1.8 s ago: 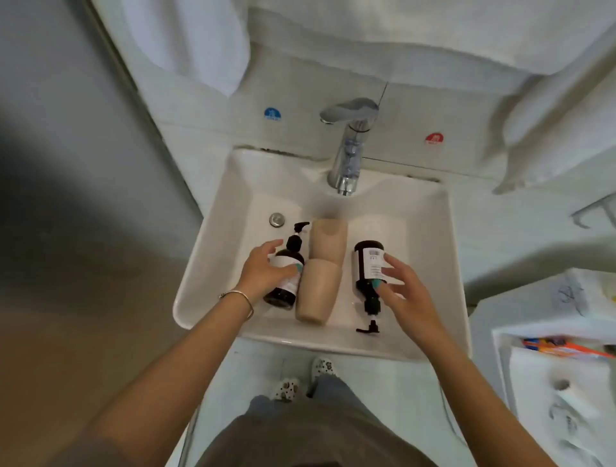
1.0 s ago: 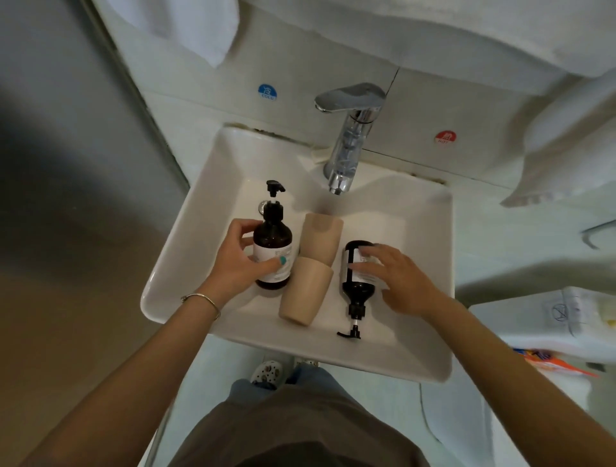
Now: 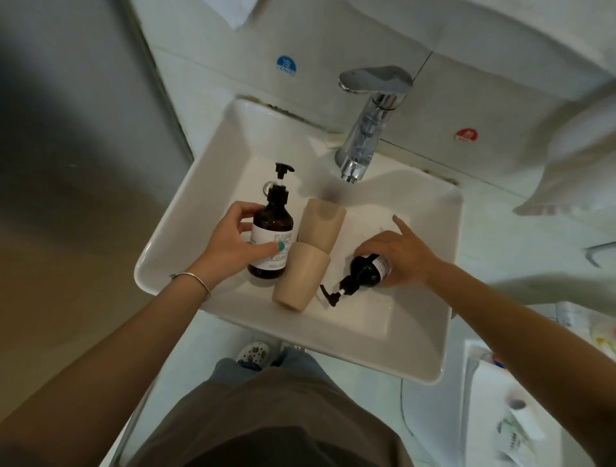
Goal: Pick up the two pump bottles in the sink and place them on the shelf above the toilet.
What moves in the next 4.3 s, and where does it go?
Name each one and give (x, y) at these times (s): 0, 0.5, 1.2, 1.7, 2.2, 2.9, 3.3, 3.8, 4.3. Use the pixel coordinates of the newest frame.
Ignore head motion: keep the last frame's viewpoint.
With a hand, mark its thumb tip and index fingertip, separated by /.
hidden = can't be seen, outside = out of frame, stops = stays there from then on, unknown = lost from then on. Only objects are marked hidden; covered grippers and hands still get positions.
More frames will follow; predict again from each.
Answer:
amber pump bottle: (271, 237) (285, 241) (458, 319) outside outside outside outside outside outside
dark pump bottle: (367, 272) (388, 264) (545, 400) outside outside outside outside outside outside
left hand: (278, 247)/(263, 210) (289, 259)/(279, 211) (450, 345)/(471, 277) outside outside outside outside outside outside
right hand: (372, 285)/(357, 256) (375, 284)/(383, 238) (521, 394)/(573, 375) outside outside outside outside outside outside

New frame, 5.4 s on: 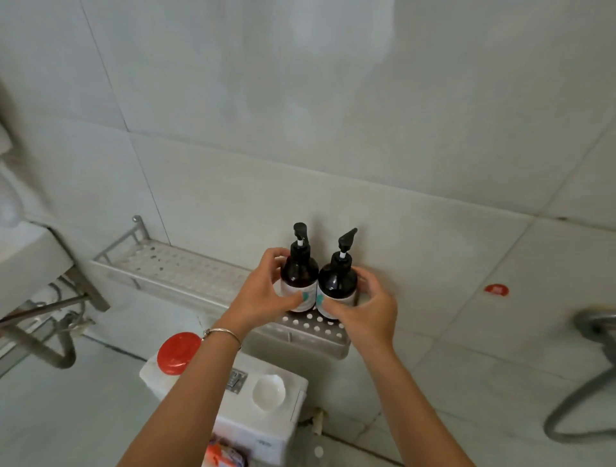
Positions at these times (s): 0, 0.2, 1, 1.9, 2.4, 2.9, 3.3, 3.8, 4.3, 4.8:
left hand: (304, 296)/(294, 257) (305, 293)/(297, 253) (297, 292)/(296, 255) (306, 288)/(294, 254) (305, 293)/(294, 258) (307, 292)/(295, 256) (308, 295)/(296, 250) (299, 293)/(300, 251) (296, 292)/(299, 249) (305, 298)/(288, 244)
right hand: (319, 300)/(343, 266) (321, 300)/(351, 269) (322, 293)/(352, 269) (321, 296)/(348, 268) (324, 295)/(350, 268) (324, 295)/(350, 266) (323, 302)/(356, 267) (330, 305)/(358, 272) (325, 297)/(358, 273) (327, 300)/(369, 281)

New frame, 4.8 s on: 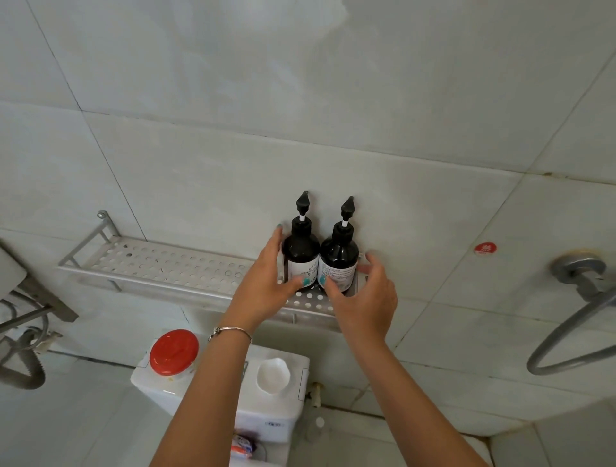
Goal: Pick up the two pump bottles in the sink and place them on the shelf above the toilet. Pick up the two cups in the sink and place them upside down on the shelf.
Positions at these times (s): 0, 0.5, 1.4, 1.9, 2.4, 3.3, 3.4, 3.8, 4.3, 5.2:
left hand: (305, 279)/(281, 225) (290, 331)/(266, 293) outside outside outside outside outside outside outside outside
right hand: (328, 278)/(366, 254) (317, 326)/(359, 292) outside outside outside outside outside outside outside outside

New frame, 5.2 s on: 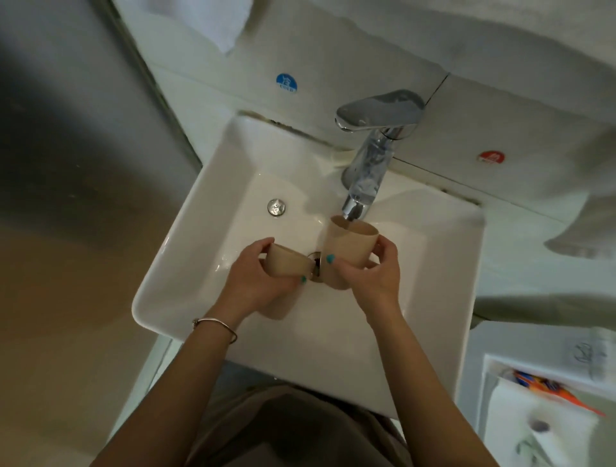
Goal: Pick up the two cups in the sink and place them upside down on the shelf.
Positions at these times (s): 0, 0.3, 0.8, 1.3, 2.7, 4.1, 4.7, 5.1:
beige cup: (284, 279) (321, 285) (517, 420) outside outside outside stops
beige cup: (347, 252) (386, 299) outside outside outside hidden hidden hidden
left hand: (303, 278)/(277, 236) (324, 293)/(323, 236) outside/(557, 372) outside outside unknown
right hand: (331, 258)/(370, 234) (355, 314)/(421, 279) outside outside outside unknown

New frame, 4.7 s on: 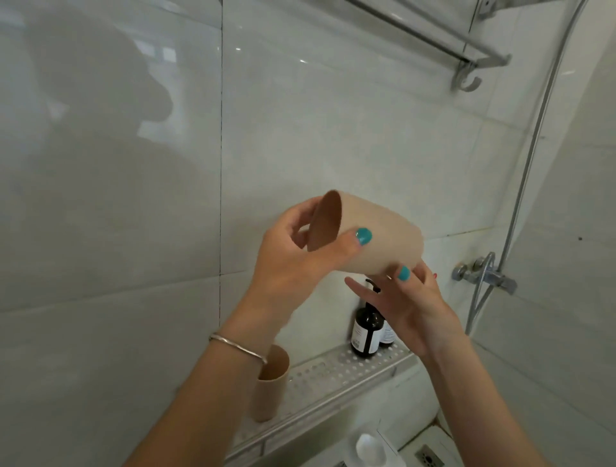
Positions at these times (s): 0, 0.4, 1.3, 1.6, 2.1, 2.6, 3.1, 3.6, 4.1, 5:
beige cup: (269, 383) (269, 383) (269, 383) (269, 383) (265, 371) (264, 371) (264, 371) (311, 278) (350, 227) (344, 242)
beige cup: (367, 234) (371, 244) (351, 275) (334, 318) (308, 357) (305, 356) (304, 362) stops
left hand: (365, 243)/(339, 202) (367, 284)/(345, 205) (355, 320)/(340, 255) (299, 346)/(282, 296) (283, 390)/(255, 334) (280, 395)/(239, 341) (285, 393)/(254, 348) (335, 275)/(299, 252) (342, 236)/(326, 190) (357, 287)/(332, 205)
right hand: (390, 269)/(367, 238) (384, 261)/(382, 226) (348, 297)/(357, 247) (333, 335)/(346, 292) (305, 376)/(320, 336) (302, 383)/(319, 345) (298, 388)/(336, 330) (306, 312)/(348, 264) (355, 254)/(374, 213) (342, 263)/(378, 203)

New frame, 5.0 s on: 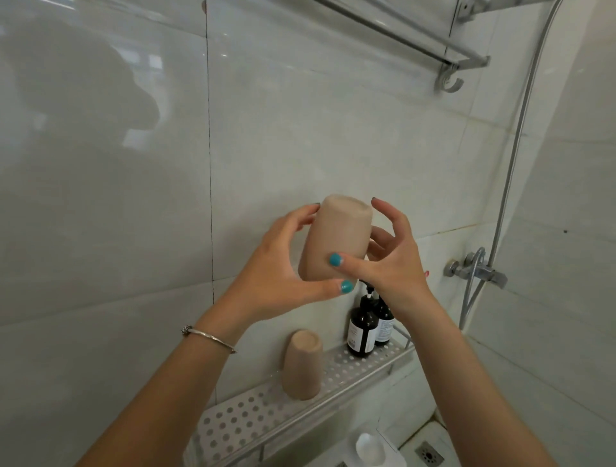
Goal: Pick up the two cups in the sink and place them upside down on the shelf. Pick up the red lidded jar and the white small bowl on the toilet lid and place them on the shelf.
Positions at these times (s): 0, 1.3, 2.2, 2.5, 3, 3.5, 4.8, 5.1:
beige cup: (335, 243) (270, 365) (271, 376) stops
small white bowl: (370, 448) (370, 448) (370, 448) (370, 448) (370, 448) (370, 448) outside outside
left hand: (349, 287)/(322, 207) (285, 394)/(256, 353) (290, 404)/(244, 362) (287, 439)/(258, 395) outside outside outside outside
right hand: (333, 264)/(368, 203) (306, 379)/(315, 335) (305, 384)/(332, 333) (328, 402)/(333, 370) outside outside/(387, 450) outside outside

